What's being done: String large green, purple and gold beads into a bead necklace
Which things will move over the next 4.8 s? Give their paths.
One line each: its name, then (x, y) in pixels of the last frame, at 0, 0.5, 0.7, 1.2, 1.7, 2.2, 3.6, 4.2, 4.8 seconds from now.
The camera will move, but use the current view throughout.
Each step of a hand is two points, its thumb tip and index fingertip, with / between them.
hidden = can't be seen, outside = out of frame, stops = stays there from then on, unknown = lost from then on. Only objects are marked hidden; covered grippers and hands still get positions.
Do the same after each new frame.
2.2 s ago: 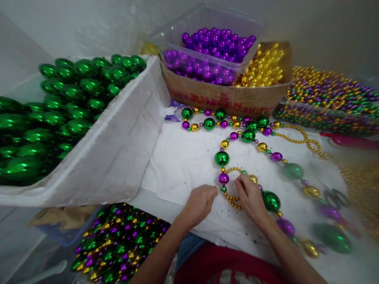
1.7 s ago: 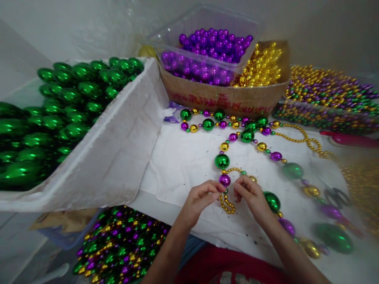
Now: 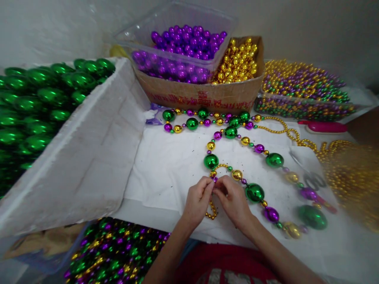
left hand: (215, 184)/(216, 189) (213, 182)/(210, 178) (212, 188)/(211, 187) (222, 196)/(220, 199) (217, 185)/(213, 188) (223, 195)/(221, 200) (219, 192)/(225, 176) (217, 197)/(230, 181) (224, 198)/(226, 198)
right hand: (216, 190)/(215, 191) (215, 191)/(211, 196) (215, 192)/(216, 198) (221, 190)/(223, 196) (218, 192)/(221, 196) (222, 191)/(225, 196) (225, 191)/(220, 195) (225, 194)/(224, 198) (229, 195)/(230, 199)

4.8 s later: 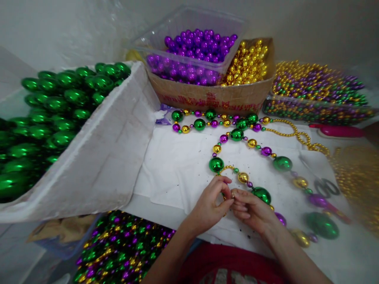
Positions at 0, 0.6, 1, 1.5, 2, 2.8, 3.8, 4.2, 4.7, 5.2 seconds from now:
left hand: (230, 199)/(231, 199) (231, 199)/(231, 203) (235, 201)/(238, 185) (236, 200)/(243, 199) (236, 194)/(238, 200) (229, 190)/(225, 191) (222, 189)/(221, 192) (221, 184)/(223, 185) (220, 184)/(221, 185) (220, 186)/(219, 187)
right hand: (234, 196)/(236, 200) (232, 192)/(234, 198) (236, 194)/(235, 197) (238, 198)/(236, 196) (232, 193)/(236, 196) (233, 195)/(230, 200) (227, 192)/(228, 194) (230, 187)/(228, 188) (223, 187)/(221, 189) (237, 182)/(237, 183)

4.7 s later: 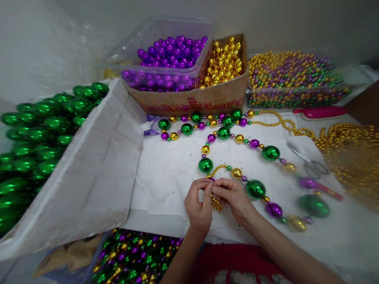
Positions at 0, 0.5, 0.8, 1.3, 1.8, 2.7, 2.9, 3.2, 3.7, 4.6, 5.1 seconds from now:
left hand: (210, 186)/(211, 186) (211, 188)/(209, 189) (207, 194)/(210, 196) (194, 198)/(196, 211) (201, 192)/(199, 205) (200, 192)/(200, 205) (208, 187)/(208, 198) (223, 195)/(222, 198) (217, 189)/(218, 195) (215, 194)/(213, 193) (212, 193)/(211, 192)
right hand: (211, 188)/(212, 191) (224, 181)/(225, 183) (237, 177)/(238, 178) (230, 182)/(235, 187) (231, 185)/(238, 191) (229, 188)/(235, 195) (224, 188)/(229, 194) (216, 180)/(216, 186) (223, 193)/(225, 197) (219, 193)/(215, 193) (215, 194)/(216, 198)

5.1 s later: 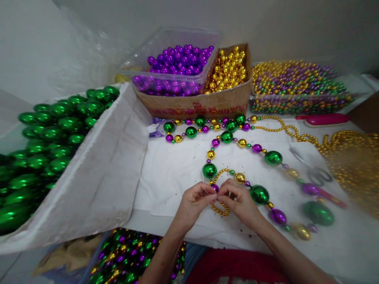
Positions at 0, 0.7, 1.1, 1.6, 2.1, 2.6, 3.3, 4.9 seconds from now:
green, purple and gold bead necklace: (240, 177) (240, 177) (236, 174) (239, 176) (229, 175) (236, 179) (238, 177) (292, 189)
left hand: (216, 195)/(214, 194) (216, 190)/(219, 190) (212, 192)/(214, 194) (209, 197)/(211, 199) (186, 202)/(189, 211) (198, 200)/(195, 211) (210, 198)/(211, 205) (291, 191)/(281, 194)
right hand: (218, 196)/(219, 200) (218, 192)/(215, 190) (235, 180)/(231, 183) (226, 188)/(228, 195) (235, 179)/(237, 186) (232, 189)/(239, 197) (228, 193)/(232, 203) (307, 183)/(298, 180)

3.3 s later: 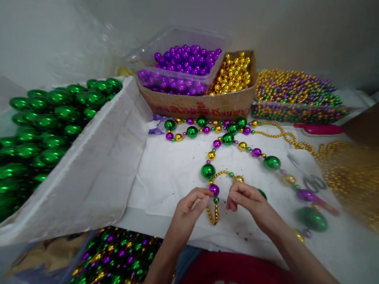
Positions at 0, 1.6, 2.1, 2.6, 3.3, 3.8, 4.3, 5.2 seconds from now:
green, purple and gold bead necklace: (239, 180) (292, 194) (215, 188) (206, 216) (205, 196) (227, 197) (227, 173) (263, 183)
black-handled scissors: (308, 179) (308, 179) (308, 179) (308, 179) (308, 179) (308, 179) (308, 179) (356, 204)
left hand: (210, 199)/(210, 207) (291, 195)/(281, 198) unknown
right hand: (228, 195)/(232, 205) (305, 188)/(297, 186) (286, 195)/(288, 177) (232, 167)/(223, 155) (248, 160)/(247, 160) (198, 145)/(193, 150) (218, 135)/(212, 126) (346, 203)/(338, 186)

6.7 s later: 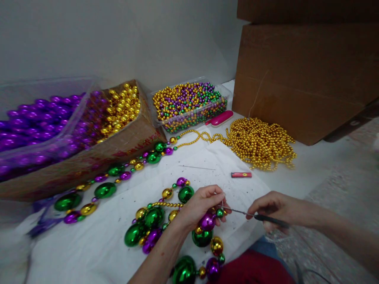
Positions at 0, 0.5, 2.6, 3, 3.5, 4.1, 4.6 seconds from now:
green, purple and gold bead necklace: (174, 219) (175, 219) (205, 207) (176, 219) (176, 219) (178, 220) (181, 220)
black-handled scissors: (258, 217) (259, 219) (244, 186) stops
red lighter: (241, 175) (241, 175) (236, 171) (240, 173) (240, 193) (246, 210) (252, 215)
left hand: (227, 195)/(223, 201) (227, 197)/(222, 203) (201, 192)/(201, 190) (215, 190)/(211, 195) (218, 200)/(217, 194) (231, 208)/(231, 206) (240, 216)/(240, 209)
right hand: (261, 231)/(247, 221) (262, 237)/(248, 223) (241, 172)/(241, 173) (239, 177)/(242, 175) (238, 196)/(237, 196) (246, 196)/(241, 217) (253, 201)/(246, 222)

